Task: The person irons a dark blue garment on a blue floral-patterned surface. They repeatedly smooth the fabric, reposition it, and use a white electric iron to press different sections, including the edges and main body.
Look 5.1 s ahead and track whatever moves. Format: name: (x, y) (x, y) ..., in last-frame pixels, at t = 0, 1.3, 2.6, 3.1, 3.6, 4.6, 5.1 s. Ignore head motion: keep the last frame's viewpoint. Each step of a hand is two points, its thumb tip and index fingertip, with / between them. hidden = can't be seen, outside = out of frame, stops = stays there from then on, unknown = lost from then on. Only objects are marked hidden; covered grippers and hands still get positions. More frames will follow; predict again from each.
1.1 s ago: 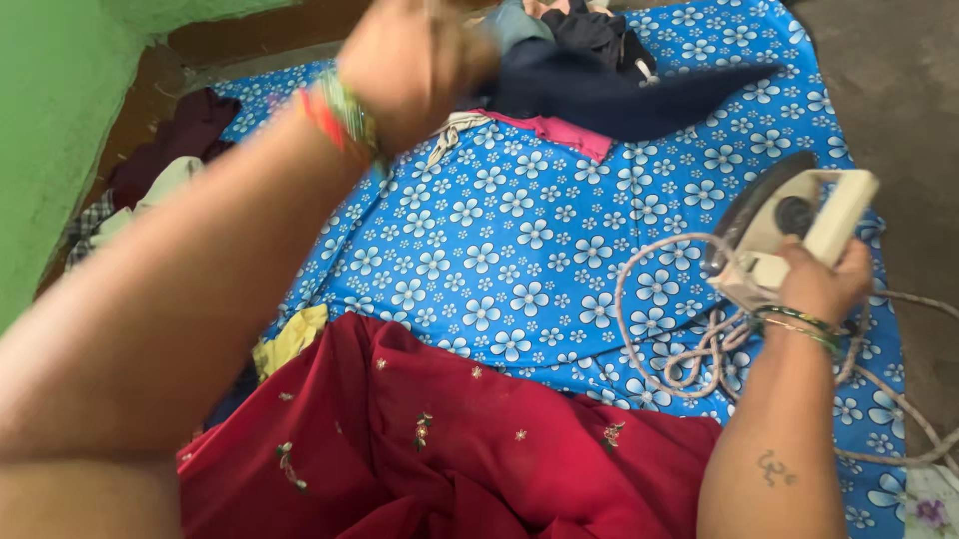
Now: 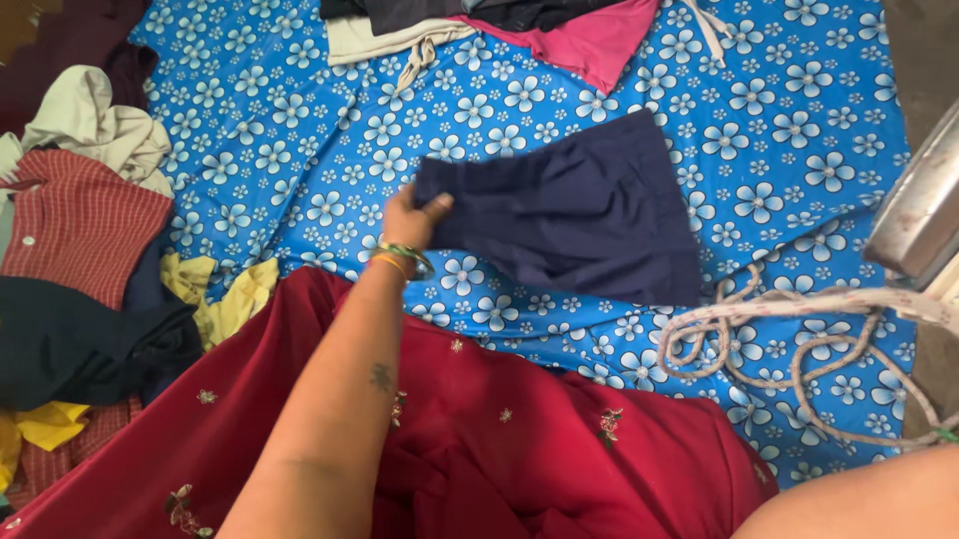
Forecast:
navy blue pleated skirt: (577, 213) (476, 211) (499, 196) stops
white electric iron: (929, 217) (858, 149) (784, 136) (548, 222) (547, 233) (509, 246) (545, 213)
left hand: (449, 202)/(437, 187) (545, 317)/(578, 266) (559, 336)/(553, 310) (537, 392)/(535, 389) (505, 380)/(509, 363) (392, 339)/(407, 318) (353, 338)/(366, 320)
right hand: (950, 226)/(920, 234) (913, 198)/(909, 193) (804, 188)/(852, 149) (560, 246)/(573, 201) (565, 251)/(575, 208) (534, 265)/(540, 219) (558, 230)/(570, 188)

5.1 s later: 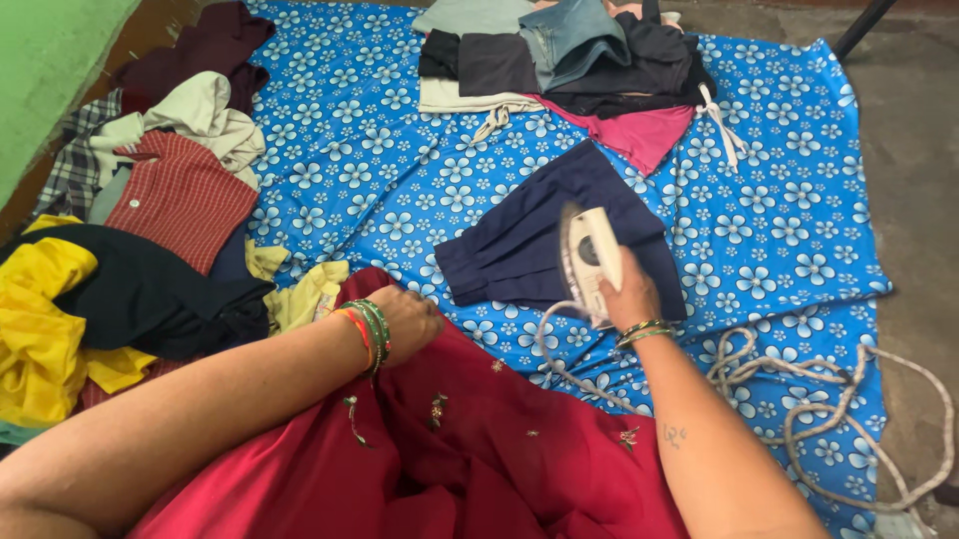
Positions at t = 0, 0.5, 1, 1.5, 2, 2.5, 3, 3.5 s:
white electric iron: (590, 262) (584, 266) (583, 272) (555, 276) (620, 271) (555, 270) (596, 273) (571, 268)
left hand: (415, 335)/(426, 322) (403, 334)/(415, 323) (439, 251)/(449, 240) (503, 329)/(503, 286) (501, 331)/(500, 284) stops
right hand: (600, 279)/(616, 245) (594, 287)/(610, 251) (592, 297)/(609, 259) (578, 301)/(589, 261) (624, 296)/(648, 260) (575, 292)/(588, 253) (607, 300)/(625, 262) (587, 294)/(604, 255)

